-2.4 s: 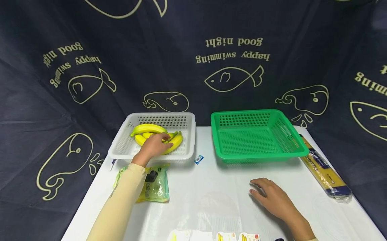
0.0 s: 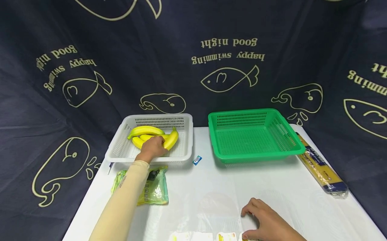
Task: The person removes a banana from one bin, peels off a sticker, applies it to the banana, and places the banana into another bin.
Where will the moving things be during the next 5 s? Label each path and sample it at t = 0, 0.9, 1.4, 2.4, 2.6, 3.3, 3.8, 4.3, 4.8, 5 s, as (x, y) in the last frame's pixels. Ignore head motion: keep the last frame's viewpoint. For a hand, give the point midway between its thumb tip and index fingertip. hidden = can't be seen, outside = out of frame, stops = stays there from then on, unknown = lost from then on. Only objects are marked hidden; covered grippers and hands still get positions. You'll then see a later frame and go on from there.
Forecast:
yellow banana: (169, 143) (168, 136) (169, 131) (182, 148) (188, 156) (205, 183) (208, 187) stops
white banana-print sticker: (245, 238) (254, 220) stops
clear sheet of banana stickers: (214, 237) (222, 219) (223, 217) stops
left hand: (166, 147) (164, 142) (165, 137) (175, 156) (181, 165) (197, 189) (201, 192) (202, 192) (204, 191) (205, 191)
right hand: (243, 227) (251, 217) stops

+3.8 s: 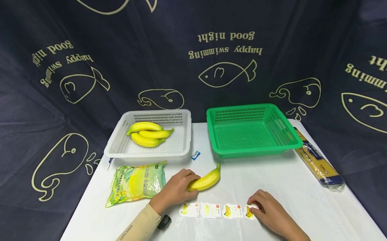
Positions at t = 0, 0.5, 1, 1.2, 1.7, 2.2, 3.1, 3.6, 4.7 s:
white banana-print sticker: (252, 212) (252, 212) (251, 211) (251, 211) (251, 210) (245, 212) (232, 210) (230, 210) (221, 200)
clear sheet of banana stickers: (221, 211) (221, 211) (221, 209) (220, 209) (220, 210) (216, 211) (203, 215) (199, 215) (194, 217)
left hand: (199, 186) (200, 187) (202, 186) (203, 186) (209, 190) (227, 208) (224, 208) (220, 208) (213, 202)
right hand: (250, 210) (250, 209) (249, 209) (248, 210) (246, 212) (240, 211) (227, 208) (228, 206) (220, 195)

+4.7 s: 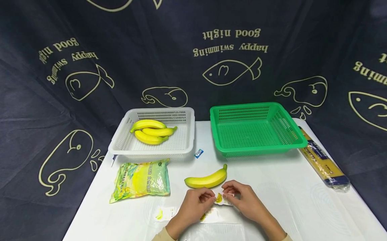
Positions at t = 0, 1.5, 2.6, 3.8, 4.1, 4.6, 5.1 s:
white banana-print sticker: (224, 199) (210, 181) stops
left hand: (216, 200) (203, 183) (209, 188) (211, 183) stops
right hand: (223, 193) (215, 178) (216, 181) (218, 185) (219, 183) (216, 188) (217, 187)

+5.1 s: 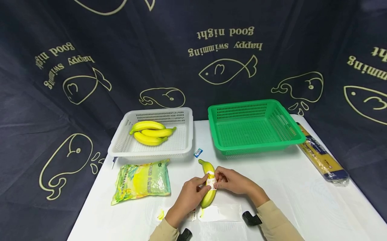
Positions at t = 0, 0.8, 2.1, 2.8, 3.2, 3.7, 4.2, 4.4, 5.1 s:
yellow banana: (210, 185) (210, 184) (211, 184) (211, 183) (211, 182) (211, 182) (213, 181) (213, 181) (213, 171)
right hand: (217, 185) (217, 187) (269, 141) (267, 146) stops

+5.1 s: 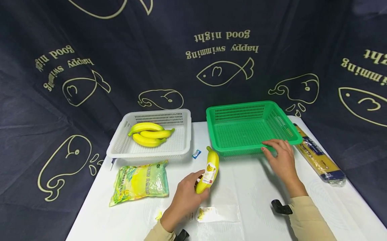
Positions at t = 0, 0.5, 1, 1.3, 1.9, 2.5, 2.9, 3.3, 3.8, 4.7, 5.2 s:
yellow banana: (210, 171) (218, 142) (230, 128) (236, 127) (233, 126) (233, 129) (232, 133) (234, 133) (239, 130) (246, 128) (239, 136)
white banana-print sticker: (209, 173) (217, 144) (230, 128) (236, 125) (233, 124) (234, 128) (234, 134) (235, 134) (240, 129) (246, 127) (241, 134)
left hand: (208, 180) (215, 151) (228, 134) (235, 130) (233, 129) (232, 136) (230, 139) (231, 138) (234, 131) (239, 128) (234, 135)

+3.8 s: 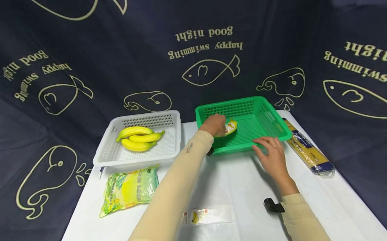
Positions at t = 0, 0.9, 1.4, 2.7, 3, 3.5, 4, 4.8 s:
yellow banana: (228, 129) (235, 126) (229, 134) stops
left hand: (224, 130) (229, 127) (225, 134) (213, 133) (201, 146) (187, 150) (176, 152) (150, 155)

